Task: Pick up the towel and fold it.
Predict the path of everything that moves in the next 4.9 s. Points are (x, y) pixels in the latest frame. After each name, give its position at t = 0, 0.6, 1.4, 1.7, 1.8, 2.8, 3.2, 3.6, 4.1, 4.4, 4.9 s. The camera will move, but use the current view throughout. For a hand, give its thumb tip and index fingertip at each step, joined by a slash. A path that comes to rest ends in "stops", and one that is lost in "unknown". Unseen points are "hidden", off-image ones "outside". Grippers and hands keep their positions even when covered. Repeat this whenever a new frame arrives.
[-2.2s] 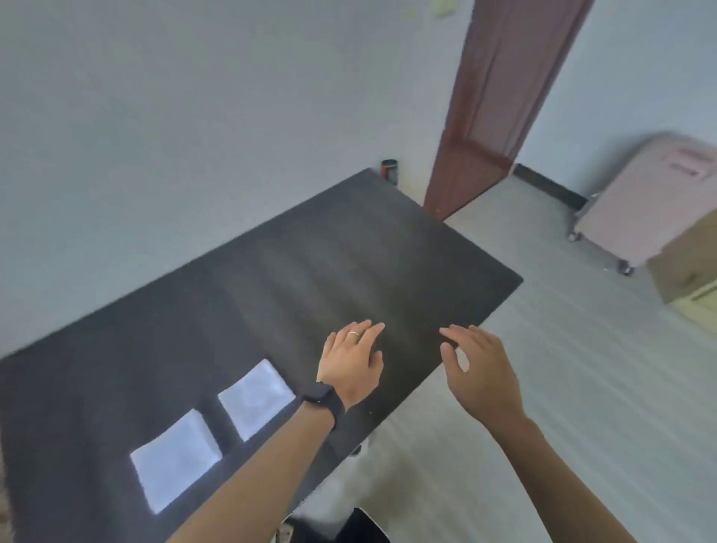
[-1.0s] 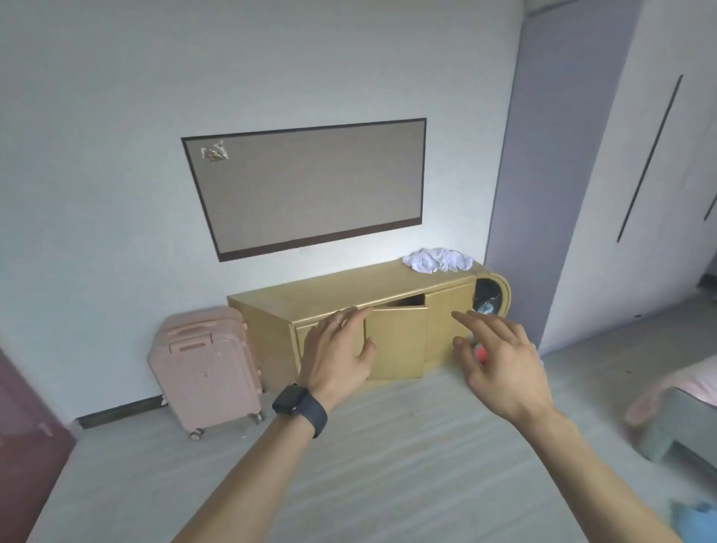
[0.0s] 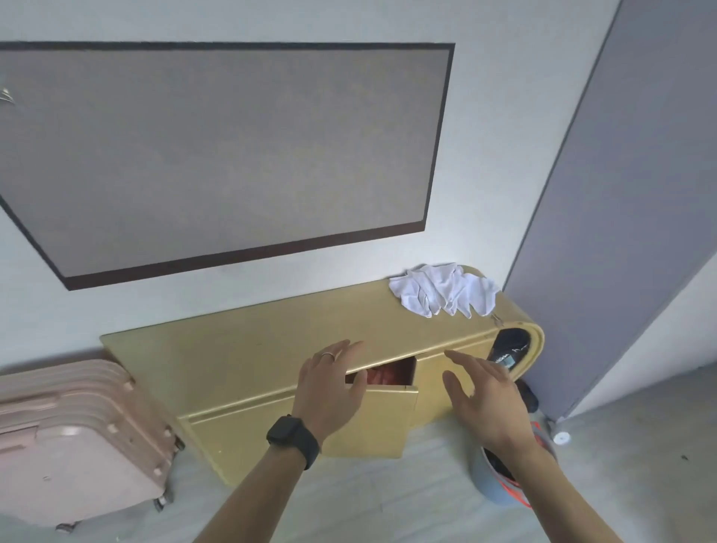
small white towel: (426, 291) (426, 291) (420, 285) (421, 269) (419, 260) (347, 271) (324, 274) (325, 271) (328, 265) (334, 308) (339, 331)
left hand: (360, 369)/(362, 339) (382, 304)/(379, 293) (375, 325)/(369, 313) (372, 324)/(368, 318) (371, 312)/(367, 307) (344, 249)/(347, 253) (304, 243)/(306, 247) (290, 255)/(291, 257) (295, 267)/(295, 271) (304, 336)/(305, 330) (310, 341)/(312, 345)
right hand: (447, 377)/(446, 355) (430, 305)/(431, 303) (422, 300)/(422, 304) (425, 260)/(426, 264) (428, 243)/(428, 247) (354, 258)/(351, 255) (351, 263)/(350, 271) (362, 248)/(362, 253) (365, 264)/(363, 262) (377, 325)/(375, 323) (375, 334)/(374, 338)

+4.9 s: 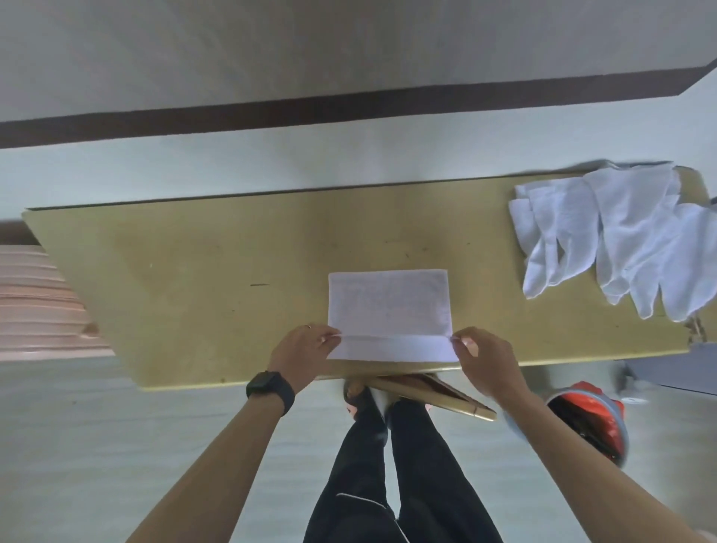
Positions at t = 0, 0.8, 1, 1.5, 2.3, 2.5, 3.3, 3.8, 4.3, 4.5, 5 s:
small white towel: (390, 316) (390, 300) (389, 300) (389, 300) (393, 291) (387, 290) (386, 320) (386, 295) (386, 289) stops
left hand: (335, 334)/(339, 332) (334, 272)/(336, 271) (334, 273)/(335, 271) (343, 284)/(331, 269) (361, 323)/(362, 313) (361, 334)/(361, 316) (346, 372)/(366, 368) (366, 297)/(360, 294) (364, 261)/(357, 261) (364, 262)/(357, 262) (380, 293)/(378, 274)
right hand: (455, 340)/(450, 341) (444, 269)/(439, 267) (443, 270)/(439, 268) (434, 284)/(442, 271) (391, 271)/(387, 252) (390, 292)/(390, 266) (417, 372)/(407, 358) (413, 299)/(409, 303) (416, 264)/(413, 270) (414, 263)/(415, 271) (410, 290)/(422, 285)

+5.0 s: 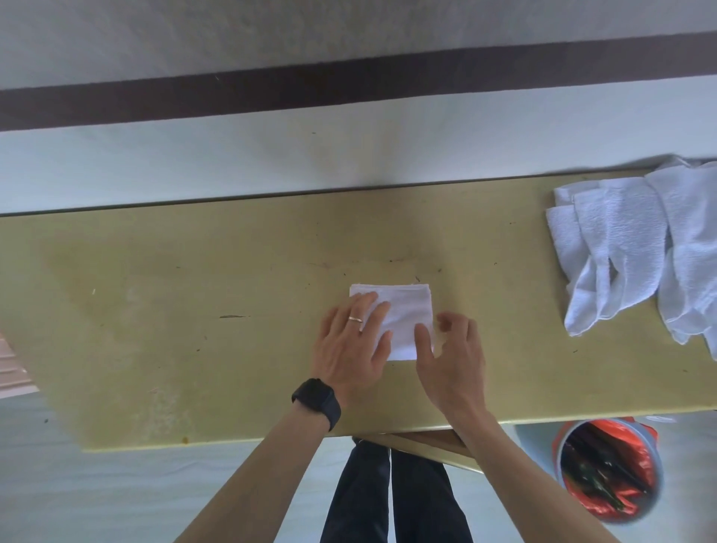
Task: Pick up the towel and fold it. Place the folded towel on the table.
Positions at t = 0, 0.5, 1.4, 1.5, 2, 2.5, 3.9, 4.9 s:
left hand: (384, 331)/(381, 305) (394, 326)/(399, 289) (365, 311)/(344, 308) (362, 313)/(348, 309) (368, 321)/(355, 320) unknown
right hand: (423, 327)/(438, 319) (431, 342)/(441, 335) (411, 308)/(441, 309) (412, 311)/(433, 310) (434, 324)/(440, 314) unknown

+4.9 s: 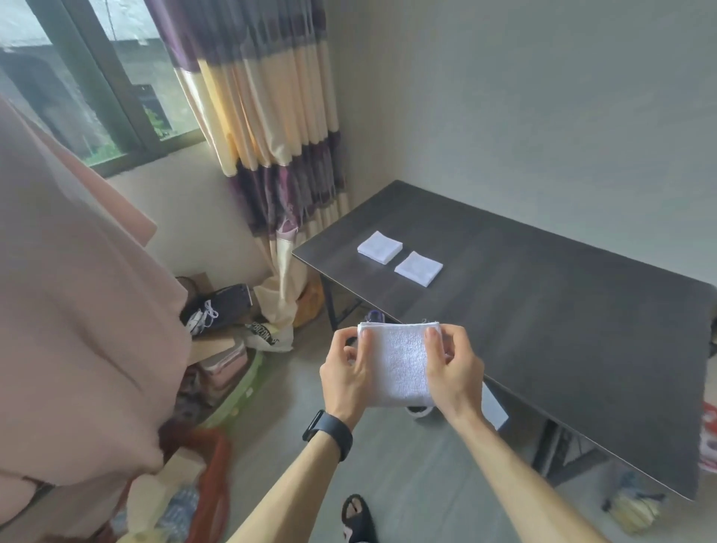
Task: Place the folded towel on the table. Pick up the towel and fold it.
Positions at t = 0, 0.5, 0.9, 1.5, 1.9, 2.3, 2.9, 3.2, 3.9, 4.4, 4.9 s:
small white towel: (399, 364) (392, 274) (411, 243) (419, 252) (419, 256) (419, 253) (419, 253) (419, 253) (419, 253) hidden hidden
left hand: (367, 330)/(368, 339) (378, 257)/(377, 266) (401, 228)/(399, 238) (412, 243)/(410, 251) (412, 248)/(407, 255) (414, 255)/(416, 248) (413, 269)/(420, 258) (413, 266)/(419, 258) (530, 279)/(562, 274) unknown
right hand: (433, 329)/(431, 336) (417, 265)/(416, 272) (433, 245)/(431, 251) (440, 257)/(439, 264) (440, 261)/(440, 268) (436, 266)/(445, 268) (428, 272)/(443, 269) (426, 269)/(441, 266) (552, 307)/(569, 308) unknown

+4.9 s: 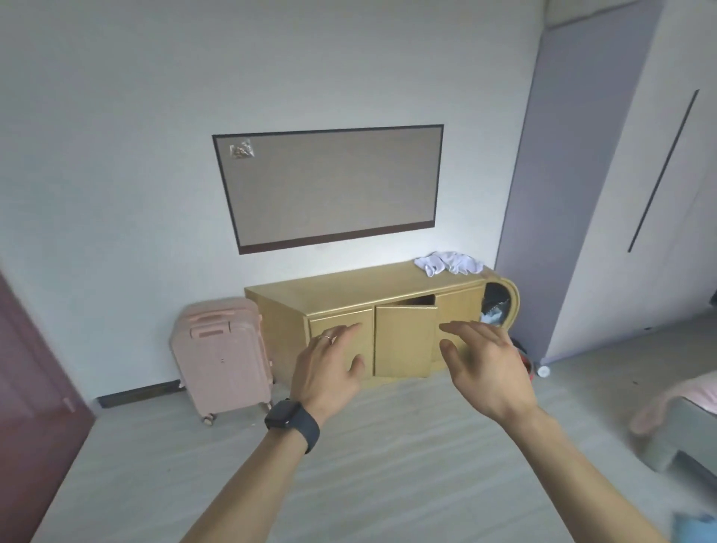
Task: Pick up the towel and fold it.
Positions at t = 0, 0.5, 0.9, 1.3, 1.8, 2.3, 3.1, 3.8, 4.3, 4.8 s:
small white towel: (431, 264) (431, 264) (431, 264) (431, 264) (431, 264) (431, 263) (424, 247) (407, 250) (387, 241) (394, 270)
left hand: (359, 353)/(359, 319) (407, 267)/(409, 251) (415, 253)/(416, 243) (412, 258)/(411, 252) (414, 264)/(412, 262) (411, 280)/(406, 274) (420, 236)/(422, 232) (388, 241)/(386, 247) (372, 229)/(371, 230) (384, 268)/(384, 274)
right hand: (447, 344)/(440, 329) (461, 266)/(459, 260) (465, 251)/(463, 245) (450, 255)/(448, 255) (439, 262)/(437, 263) (428, 268)/(432, 270) (427, 232)/(422, 233) (417, 229)/(415, 231) (408, 225)/(406, 225) (420, 268)/(419, 270)

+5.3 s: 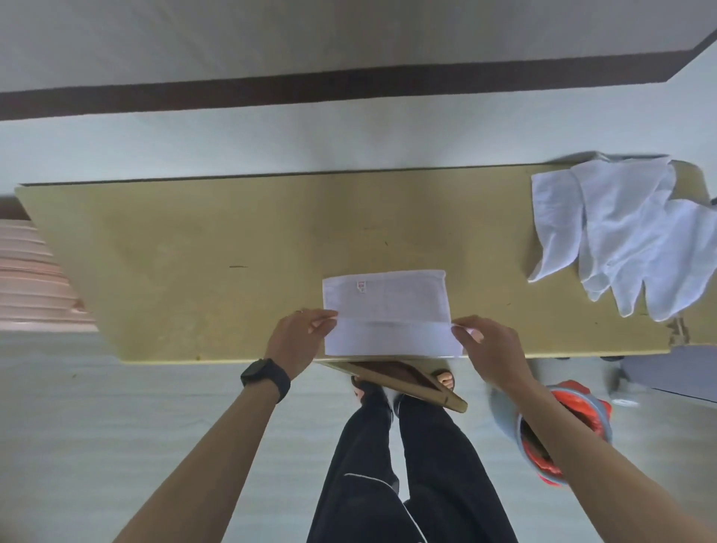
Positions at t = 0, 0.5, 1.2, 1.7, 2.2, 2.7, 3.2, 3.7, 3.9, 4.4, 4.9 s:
small white towel: (388, 315) (385, 305) (382, 304) (380, 276) (380, 276) (382, 304) (384, 279) (382, 274) stops
left hand: (333, 319)/(338, 314) (324, 278)/(329, 275) (327, 279)/(325, 279) (338, 318)/(338, 324) (350, 344)/(357, 326) (336, 355)/(354, 359) (368, 285)/(361, 287) (359, 247)/(357, 255) (358, 246)/(354, 255) (356, 245)/(348, 256) (377, 281)/(373, 251)
right hand: (455, 327)/(450, 325) (439, 274)/(433, 269) (427, 287)/(435, 278) (382, 259)/(382, 239) (397, 353)/(400, 320) (413, 360)/(408, 352) (416, 281)/(412, 280) (413, 247)/(413, 253) (413, 245)/(413, 251) (410, 237)/(416, 256) (392, 274)/(399, 250)

